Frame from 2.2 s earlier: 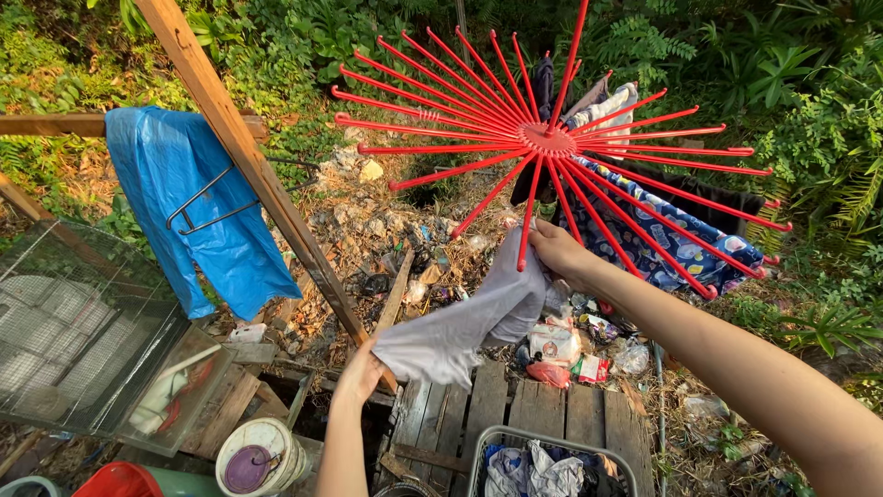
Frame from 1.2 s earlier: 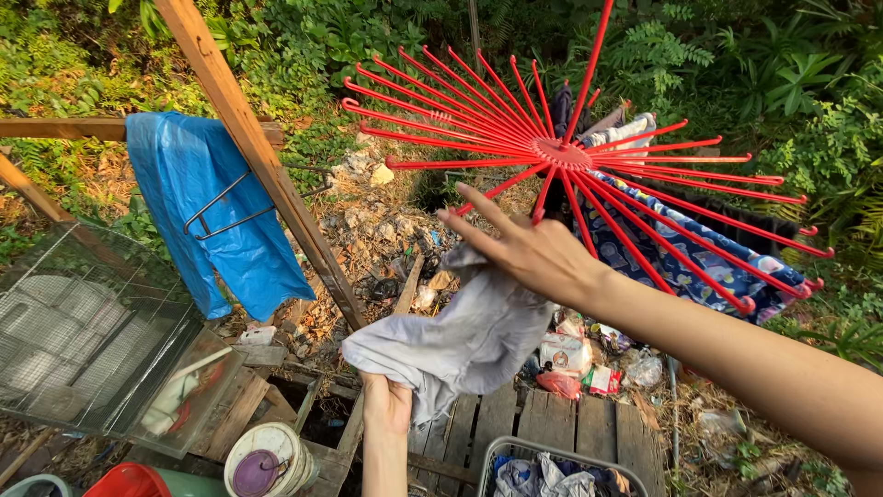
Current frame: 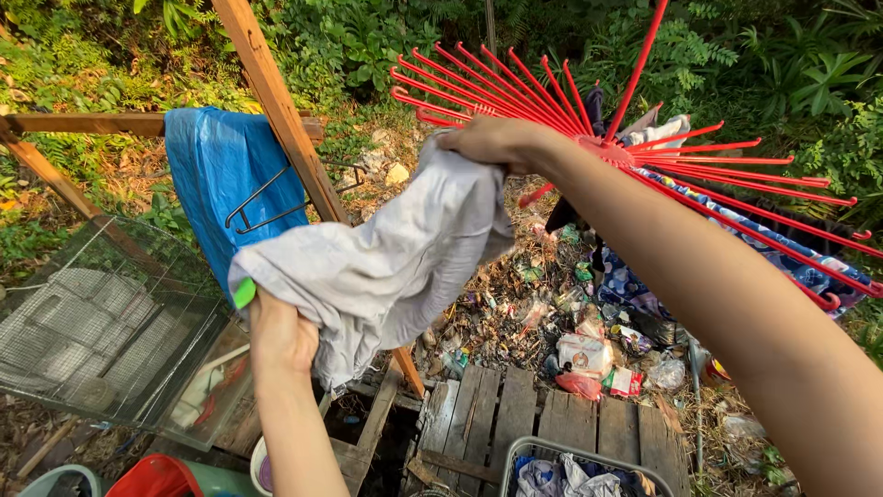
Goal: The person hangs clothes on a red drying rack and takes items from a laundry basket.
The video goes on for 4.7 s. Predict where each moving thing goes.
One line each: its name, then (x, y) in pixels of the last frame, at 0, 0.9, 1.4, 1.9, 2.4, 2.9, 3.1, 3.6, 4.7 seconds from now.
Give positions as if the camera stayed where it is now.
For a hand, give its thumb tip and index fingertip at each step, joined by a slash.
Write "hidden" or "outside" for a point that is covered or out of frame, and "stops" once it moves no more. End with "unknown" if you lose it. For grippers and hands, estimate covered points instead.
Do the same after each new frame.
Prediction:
light grey garment: (386, 269) (489, 249) (482, 224) (508, 262) (518, 259) (520, 241) (538, 229) (578, 239) hidden
green clothespin: (244, 293) (427, 196) (434, 168) (469, 210) (483, 231) (488, 216) (506, 220) (544, 199) hidden
left hand: (265, 260)/(283, 243) (442, 192)/(438, 190) (444, 175)/(440, 172) (468, 223)/(454, 243) (476, 236)/(459, 253) (498, 232)/(478, 179) (523, 226)/(503, 195) (576, 247)/(569, 236) (546, 303)/(546, 293)
right hand: (438, 138)/(446, 169) (562, 167)/(575, 158) (566, 148)/(565, 155) (529, 191)/(512, 179) (554, 197)/(545, 189) (548, 229)/(537, 225) (579, 234)/(564, 223) (650, 297)/(628, 272) (562, 467)/(559, 468)

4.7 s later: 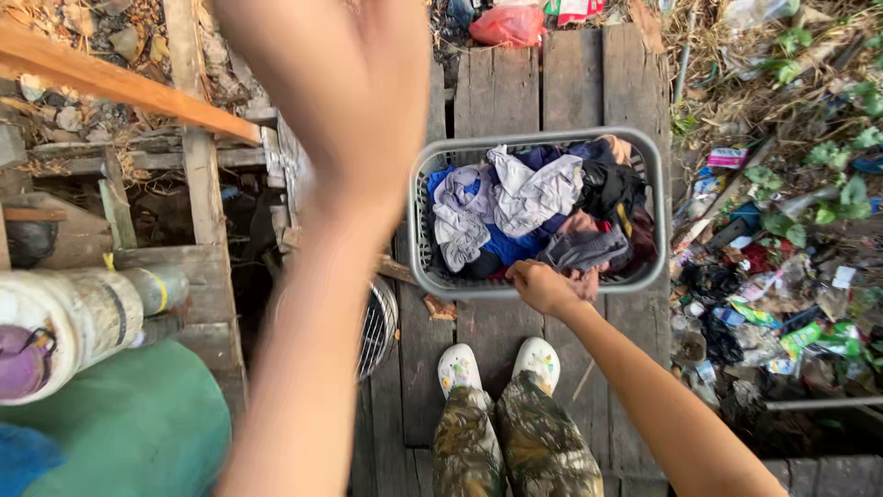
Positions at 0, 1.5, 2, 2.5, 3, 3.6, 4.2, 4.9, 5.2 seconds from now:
royal blue shorts: (508, 244) (486, 204) (660, 183) (495, 199) (470, 223) (469, 232) (541, 359) hidden hidden
dark grey drawstring shorts: hidden (453, 185) (453, 185) (464, 175) (471, 168) (520, 159) outside hidden hidden
lavender garment: (462, 214) (505, 269) (529, 258) (488, 252) (491, 276) stops
left hand: outside (483, 257)/(455, 254) (514, 264)/(504, 243) (456, 190)/(451, 173) (425, 208)/(438, 208) (448, 246)/(447, 230) outside unknown
right hand: (515, 278)/(510, 276) (489, 209)/(495, 192) (641, 206)/(674, 200) (523, 151)/(504, 155) (468, 175)/(477, 154) (551, 169)/(571, 164) outside unknown

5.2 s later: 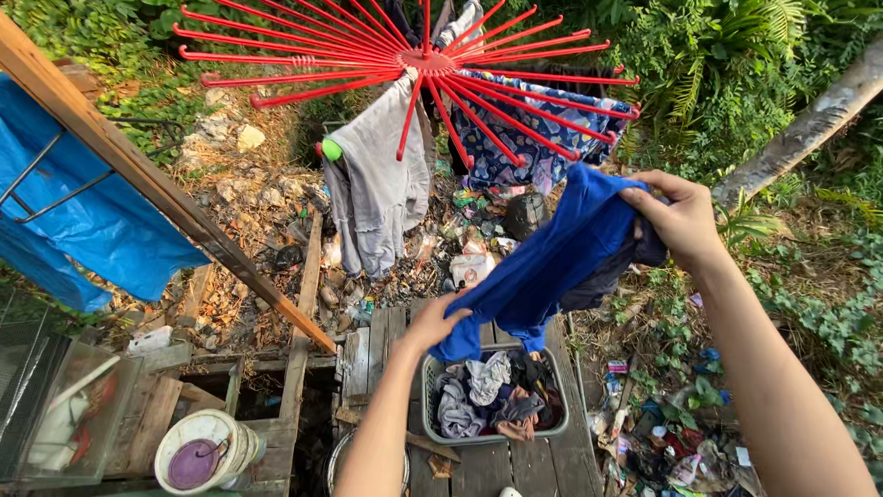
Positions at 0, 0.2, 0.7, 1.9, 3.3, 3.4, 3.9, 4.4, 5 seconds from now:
royal blue shorts: (545, 265) (518, 290) (469, 355) (476, 332) (417, 333) (383, 331) (231, 331) (80, 195) (194, 167)
dark grey drawstring shorts: (618, 262) (621, 277) (546, 336) (536, 398) (537, 359) (487, 350) (348, 298) (198, 115) outside
left hand: (469, 313)/(467, 295) (457, 271)/(466, 270) (493, 309)/(487, 271) (442, 258)/(448, 238) (266, 312)/(275, 305) (243, 314)/(241, 320) (108, 290)/(125, 281) outside (70, 95)/(93, 90)
right hand: (626, 192)/(622, 184) (610, 207)/(610, 191) (495, 307)/(504, 302) (507, 297)/(496, 302) (521, 273)/(516, 286) (499, 259)/(493, 286) (266, 241)/(272, 228) (159, 25)/(173, 32) outside

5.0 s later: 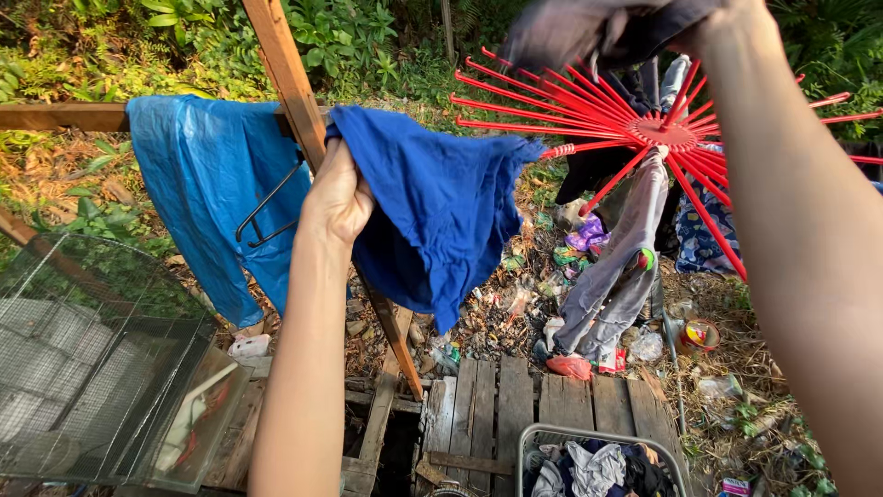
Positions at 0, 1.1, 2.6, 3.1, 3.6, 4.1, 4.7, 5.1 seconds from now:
royal blue shorts: (435, 207) (438, 220) (405, 202) (419, 195) (392, 163) (503, 212) (507, 187) (539, 222)
dark grey drawstring shorts: (593, 30) (727, 164) stops
red spoked drying rack: (662, 133) (657, 136) (697, 132) (691, 132) (697, 130) (683, 133) stops
left hand: (353, 122)/(367, 119) (375, 142)/(391, 139) (236, 98)/(272, 94) (271, 102)/(314, 101) (186, 63)/(254, 47) (429, 124)/(467, 135) (427, 139)/(462, 138) (485, 165)/(495, 174)
right hand: outside/(656, 11) (508, 179)/(530, 180) (525, 119)/(499, 141) (518, 118)/(510, 112) (516, 142)/(509, 122) (571, 138)/(580, 121) (620, 134)/(625, 124) (611, 129)/(633, 102)

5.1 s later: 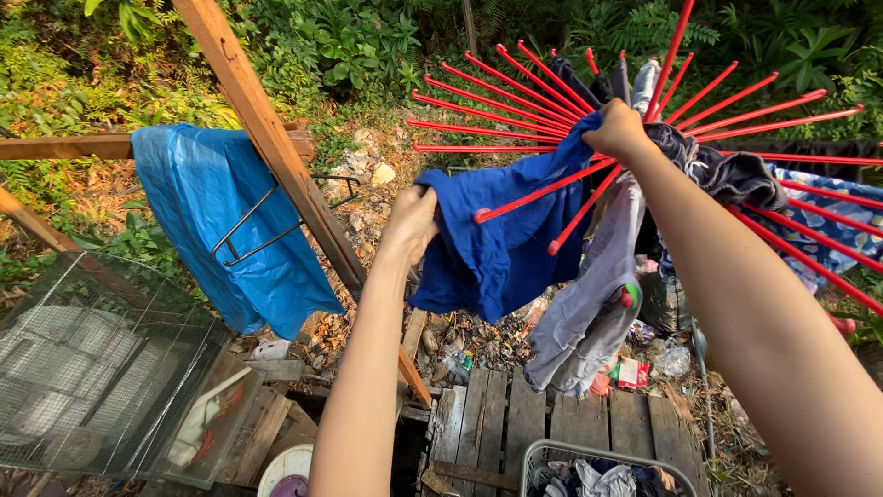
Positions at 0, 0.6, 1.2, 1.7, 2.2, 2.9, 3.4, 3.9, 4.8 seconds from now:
royal blue shorts: (499, 235) (518, 233) (535, 242) (527, 263) stops
dark grey drawstring shorts: (717, 168) (717, 168) (740, 165) (668, 92) (546, 153) (538, 180) (643, 408) (812, 438) (710, 452)
left hand: (439, 180)/(453, 188) (466, 208)/(458, 220) (472, 217)/(459, 205) (535, 175)/(529, 172) (552, 155)/(535, 128) (470, 151)/(463, 122) (531, 377)/(565, 392) (718, 423)/(725, 411) (678, 480)/(668, 493)
right hand: (587, 136)/(610, 109) (607, 148)/(590, 137) (658, 165)/(684, 128) (680, 84)/(710, 72) (563, 166)/(529, 122) (559, 150)/(567, 92) (765, 413)/(699, 393) outside outside

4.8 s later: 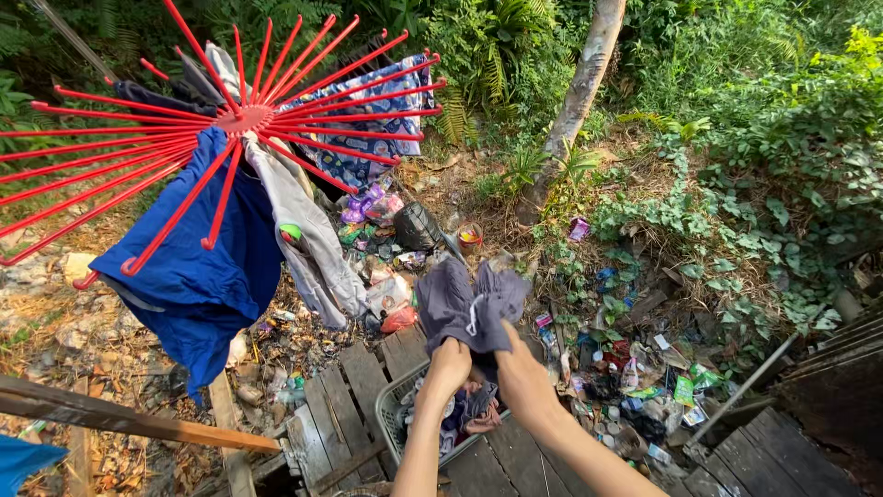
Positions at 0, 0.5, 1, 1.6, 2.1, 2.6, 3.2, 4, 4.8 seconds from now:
dark grey drawstring shorts: (472, 304) (459, 362) (406, 349) (374, 402) (326, 376) (373, 376) (416, 420) (406, 404) (366, 338)
left hand: (463, 339)/(467, 353) (440, 339)/(457, 328) (404, 351)/(422, 349) (324, 385)/(350, 369) (374, 346)/(359, 334) (423, 410)/(410, 394) (377, 418)/(395, 404) (356, 407)/(370, 401) (308, 323)/(325, 317)
right hand: (511, 368)/(498, 327) (448, 456)/(465, 431) (447, 316)/(452, 314) (422, 306)/(435, 326) (374, 435)/(360, 444) (402, 347)/(381, 356) (419, 415)/(420, 398) (429, 382)/(424, 354) (408, 321)/(386, 307)

